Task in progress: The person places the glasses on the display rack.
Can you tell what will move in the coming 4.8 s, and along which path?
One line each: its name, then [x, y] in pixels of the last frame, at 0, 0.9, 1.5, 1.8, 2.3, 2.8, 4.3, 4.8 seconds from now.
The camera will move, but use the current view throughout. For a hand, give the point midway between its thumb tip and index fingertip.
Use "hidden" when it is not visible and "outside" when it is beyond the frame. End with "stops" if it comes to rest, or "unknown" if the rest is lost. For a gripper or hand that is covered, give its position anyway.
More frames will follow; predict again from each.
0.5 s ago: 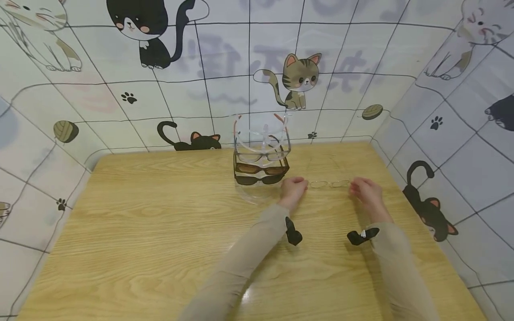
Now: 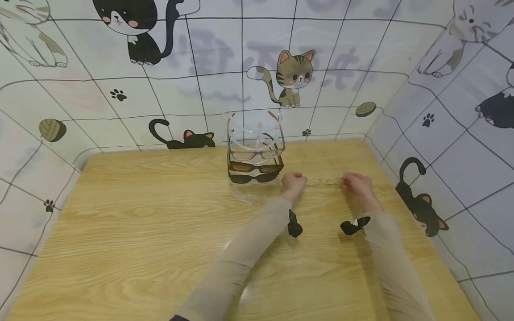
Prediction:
thin gold wire-frame glasses: [324, 181] [327, 182] [333, 182] [338, 180] [342, 175] [343, 166] [288, 136] [269, 133]
left hand: [307, 177] [309, 175] [314, 172] [318, 171] [320, 165] [319, 155] [262, 126] [243, 124]
right hand: [345, 173] [350, 176] [360, 175] [366, 176] [370, 169] [371, 159] [319, 125] [299, 120]

